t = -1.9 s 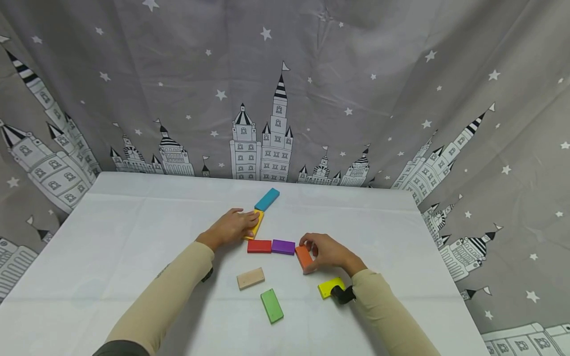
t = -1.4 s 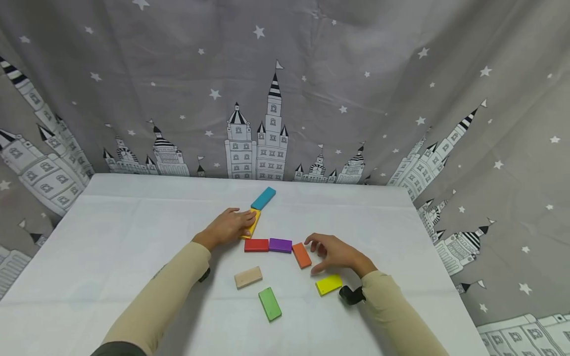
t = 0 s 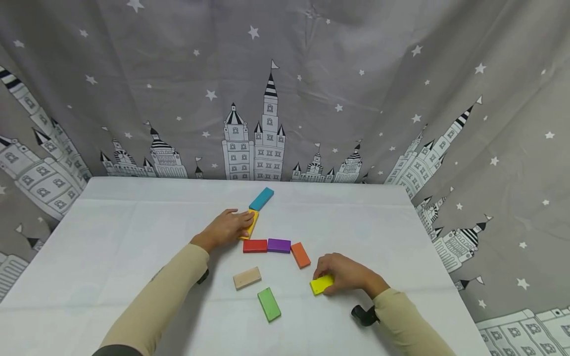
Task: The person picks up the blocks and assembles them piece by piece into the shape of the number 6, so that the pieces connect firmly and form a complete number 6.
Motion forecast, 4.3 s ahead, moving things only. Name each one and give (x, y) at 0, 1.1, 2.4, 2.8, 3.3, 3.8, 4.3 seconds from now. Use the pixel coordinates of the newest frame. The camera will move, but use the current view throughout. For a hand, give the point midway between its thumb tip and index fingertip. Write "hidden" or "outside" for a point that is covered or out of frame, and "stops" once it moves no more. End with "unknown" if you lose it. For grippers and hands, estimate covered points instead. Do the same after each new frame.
lemon yellow block: (322, 284) (298, 281) (294, 277) (294, 277) (292, 282) stops
right hand: (307, 286) (283, 283) (280, 280) (275, 278) (257, 272) (241, 275) (233, 282)

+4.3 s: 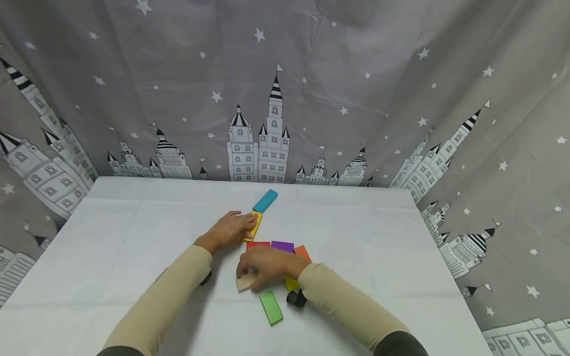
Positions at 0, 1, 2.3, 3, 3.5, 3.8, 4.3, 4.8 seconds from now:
natural wood block: (248, 281) (250, 278) (262, 274) (263, 272) (265, 278) stops
right hand: (235, 283) (234, 278) (246, 276) (247, 275) (248, 280) stops

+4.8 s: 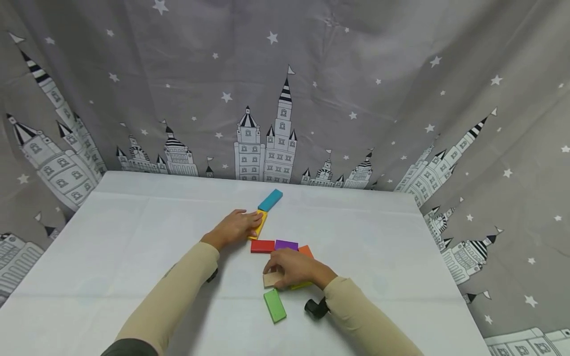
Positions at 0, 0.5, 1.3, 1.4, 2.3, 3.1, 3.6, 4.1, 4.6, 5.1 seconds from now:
green block: (275, 306) (275, 306) (274, 304) (274, 304) (269, 294) (245, 273) stops
right hand: (258, 280) (260, 278) (259, 297) (257, 298) (252, 290) (227, 272) stops

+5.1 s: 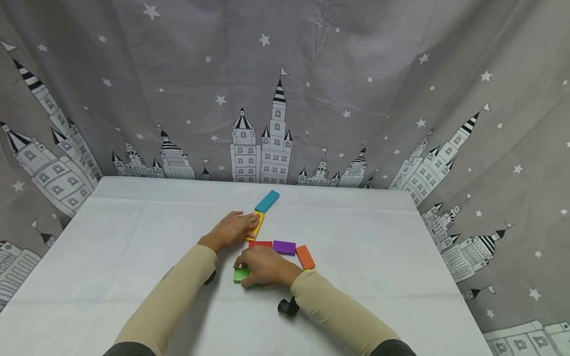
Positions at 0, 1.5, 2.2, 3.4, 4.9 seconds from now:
right hand: (227, 276) (260, 280) (259, 283) (267, 272) (261, 280)

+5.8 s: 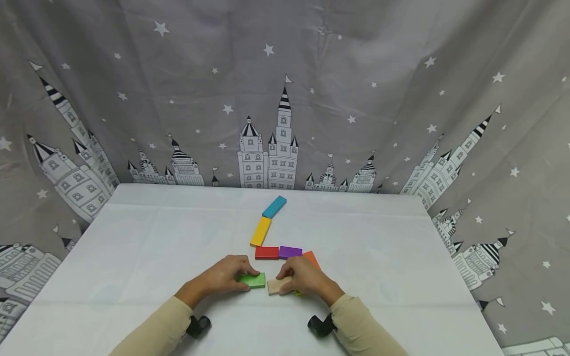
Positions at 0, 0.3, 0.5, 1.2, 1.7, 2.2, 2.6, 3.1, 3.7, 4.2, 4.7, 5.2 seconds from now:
green block: (252, 281) (247, 278) (245, 276) (238, 265) (240, 260) (243, 257) (245, 256) stops
left hand: (245, 282) (239, 280) (237, 278) (230, 267) (231, 262) (234, 259) (235, 259) (236, 258) (238, 259) (240, 257) stops

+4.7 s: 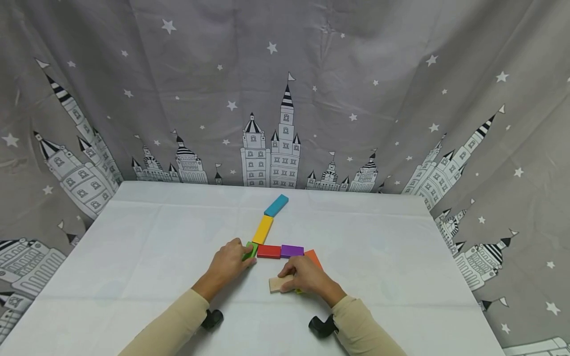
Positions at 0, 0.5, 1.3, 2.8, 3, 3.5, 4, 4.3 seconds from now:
natural wood block: (281, 284) (281, 284) (281, 286) (278, 281) (273, 281) (263, 279) (256, 277) (252, 275)
left hand: (244, 255) (245, 255) (244, 248) (250, 243) stops
right hand: (269, 283) (270, 283) (270, 284) (268, 279) (263, 280) (252, 278) (245, 276) (241, 275)

